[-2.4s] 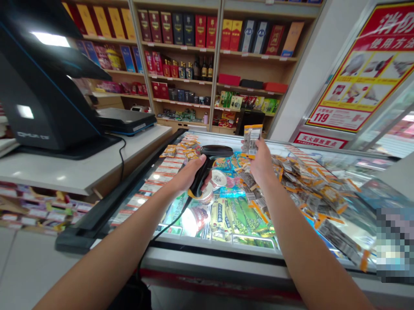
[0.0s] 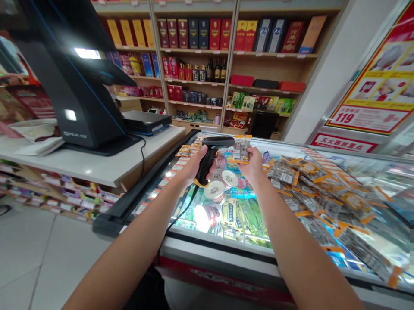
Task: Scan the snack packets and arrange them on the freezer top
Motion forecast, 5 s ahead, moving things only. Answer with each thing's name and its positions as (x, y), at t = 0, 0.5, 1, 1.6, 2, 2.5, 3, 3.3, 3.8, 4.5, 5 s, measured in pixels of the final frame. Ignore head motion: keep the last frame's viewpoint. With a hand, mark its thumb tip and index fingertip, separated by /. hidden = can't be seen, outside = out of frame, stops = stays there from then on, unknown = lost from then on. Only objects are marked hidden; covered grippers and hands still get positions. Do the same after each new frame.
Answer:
black and yellow barcode scanner: (210, 154) (198, 148) (197, 147) (169, 138) (173, 139) (189, 145) (215, 158) (220, 161) (188, 145) (151, 167) (156, 166)
orange-edged snack packet: (242, 148) (288, 146) (304, 161) hidden hidden hidden hidden hidden hidden hidden hidden
orange-edged snack packet: hidden hidden hidden (196, 148) (199, 147) (222, 147) (239, 155) (250, 160) (270, 168) hidden hidden
left hand: (207, 144)/(214, 164) (196, 136)/(203, 151) (194, 135)/(202, 151) (161, 130)/(174, 140) (167, 129)/(178, 141) (184, 132)/(196, 146) (214, 151)/(223, 165) (218, 153)/(223, 170) (180, 132)/(193, 144) (146, 156)/(158, 166) (152, 155)/(162, 166)
right hand: (246, 149)/(241, 143) (285, 153)/(290, 145) (301, 160)/(312, 152) (200, 151)/(198, 143) (195, 149)/(203, 146) (225, 128)/(213, 143) unknown

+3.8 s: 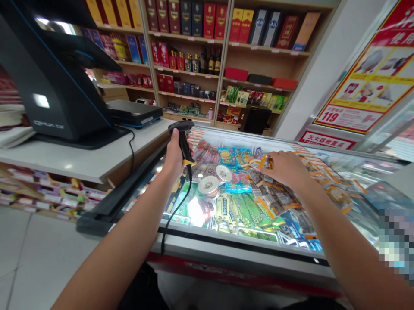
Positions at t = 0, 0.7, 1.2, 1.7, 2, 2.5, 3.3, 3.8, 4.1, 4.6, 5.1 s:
black and yellow barcode scanner: (183, 139) (143, 162) (148, 161) (182, 170) (236, 197) (238, 197) (236, 198) (207, 186) (196, 186) (204, 182) (217, 192)
orange-edged snack packet: hidden (175, 147) (179, 145) (230, 152) (250, 157) (245, 157) (245, 159) (246, 176) (241, 181) stops
orange-edged snack packet: hidden hidden (233, 209) (233, 209) (233, 209) (233, 209) (233, 209) (233, 209) (230, 202) (251, 193) hidden
left hand: (175, 125)/(188, 138) (136, 150)/(150, 160) (143, 149)/(154, 160) (177, 160)/(189, 175) (239, 191)/(238, 203) (241, 195)/(237, 206) (237, 195)/(236, 208) (206, 179)/(211, 186) (195, 176)/(200, 186) (203, 177)/(207, 182) (219, 188)/(213, 182)
right hand: (258, 167)/(268, 158) (177, 156)/(182, 145) (179, 149)/(183, 147) (229, 161)/(236, 159) (247, 167)/(254, 169) (244, 167)/(247, 165) (241, 169)/(244, 156) (248, 181)/(249, 175) (217, 211)/(217, 191) (243, 197)/(244, 184) (243, 201)/(246, 187)

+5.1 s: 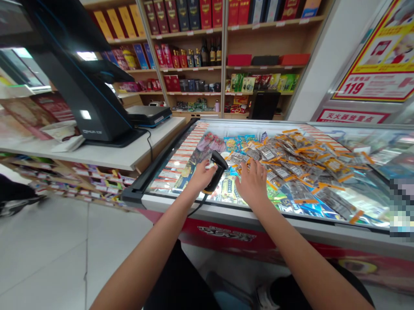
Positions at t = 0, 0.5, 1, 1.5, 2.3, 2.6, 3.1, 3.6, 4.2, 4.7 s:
black and yellow barcode scanner: (217, 170) (217, 167) (244, 147) (282, 116) (258, 157) (256, 158) (266, 148) (266, 149) (268, 147) (258, 159)
orange-edged snack packet: (237, 161) (237, 161) (237, 158) (236, 154) (223, 154) (224, 154) (209, 151) (195, 148) stops
orange-edged snack packet: hidden hidden hidden (241, 171) (241, 171) (241, 171) (241, 171) (242, 170) (226, 154) (227, 154)
left hand: (217, 166)/(213, 162) (180, 167)/(180, 163) (186, 165)/(188, 164) (243, 158)/(236, 145) (224, 161)/(229, 152) (224, 160)/(230, 152) (196, 151)/(203, 147) (235, 173)/(241, 165) (224, 152)/(221, 143) (227, 159)/(228, 150)
right hand: (239, 176)/(242, 164) (207, 174)/(223, 175) (240, 159)/(249, 148) (278, 118)/(274, 120) (247, 152)/(252, 164) (247, 152)/(252, 163) (258, 141)/(259, 149) (257, 142)/(259, 150) (259, 140)/(261, 147) (249, 151)/(253, 163)

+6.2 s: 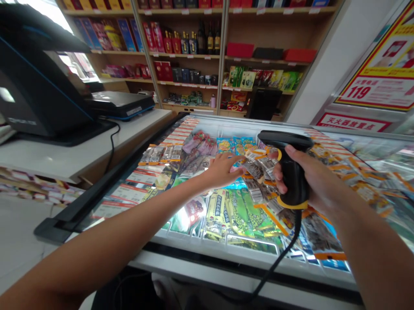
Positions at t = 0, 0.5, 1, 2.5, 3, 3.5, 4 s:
black and yellow barcode scanner: (290, 164) (285, 169) (268, 187) (291, 164) (285, 167) (270, 179) (259, 184)
orange-edged snack packet: (251, 167) (215, 171) (201, 167) (184, 145) stops
orange-edged snack packet: hidden hidden hidden (249, 164) (241, 165) (218, 161) (215, 162)
left hand: (246, 172)/(247, 161) (219, 159)/(217, 161) (210, 176)/(217, 164) (215, 165)/(226, 157) (235, 186)/(239, 168) (226, 189)/(226, 164) (229, 201)/(228, 168)
right hand: (280, 145)/(276, 159) (272, 153)/(273, 171) (252, 172)/(263, 197) (288, 142)/(277, 159) (281, 146)/(273, 162) (259, 161)/(257, 181) (250, 164)/(246, 185)

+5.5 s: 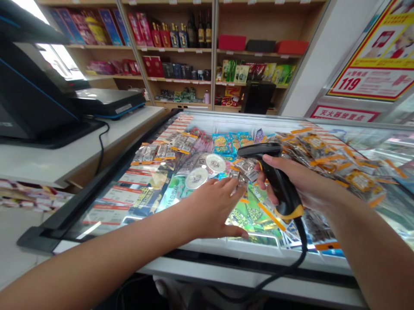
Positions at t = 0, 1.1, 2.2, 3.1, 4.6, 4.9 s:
black and yellow barcode scanner: (273, 175) (258, 172) (259, 181) (276, 162) (268, 168) (283, 159)
orange-edged snack packet: (238, 179) (192, 162) (148, 174) stops
orange-edged snack packet: (246, 168) (246, 168) (229, 170) (193, 167) hidden hidden
orange-edged snack packet: hidden hidden hidden (242, 161) (211, 167) (199, 168)
left hand: (249, 237)/(247, 188) (218, 190)/(197, 176) (253, 245)/(245, 187) (240, 196)/(239, 167) (224, 193)/(216, 162) (213, 181)/(196, 160)
right hand: (259, 156)/(259, 174) (247, 159)/(239, 168) (246, 160)/(244, 183) (270, 142)/(264, 158) (262, 149)/(253, 164) (279, 138)/(267, 154)

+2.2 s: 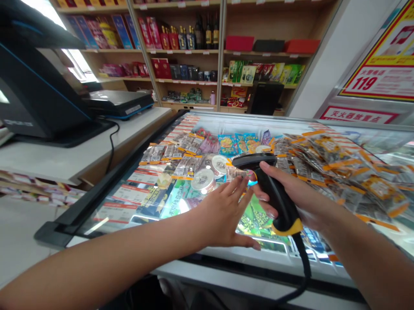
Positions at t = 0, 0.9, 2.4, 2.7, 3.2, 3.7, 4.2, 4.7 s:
black and yellow barcode scanner: (270, 185) (288, 166) (278, 171) (295, 163) (335, 151) (301, 169) (290, 182) (276, 172)
orange-edged snack packet: (237, 173) (200, 169) hidden hidden hidden hidden hidden hidden
orange-edged snack packet: hidden (250, 163) (218, 169) (206, 169) (195, 169) stops
orange-edged snack packet: hidden hidden hidden hidden (305, 214) (256, 195) (257, 212) (257, 212)
orange-edged snack packet: hidden hidden hidden hidden (288, 174) (288, 174) (241, 182) (237, 182)
left hand: (262, 252)/(253, 190) (248, 200)/(246, 169) (231, 196)/(223, 164) (219, 183)/(203, 161) (282, 263)/(297, 229) (258, 234)/(262, 218) (266, 251)/(249, 204) (261, 248)/(247, 205)
right hand: (255, 163)/(253, 186) (281, 144)/(274, 161) (272, 152)/(262, 167) (291, 141)/(277, 157) (335, 125)/(319, 139) (289, 146)/(284, 164) (268, 167)/(273, 187) (265, 156)/(262, 170)

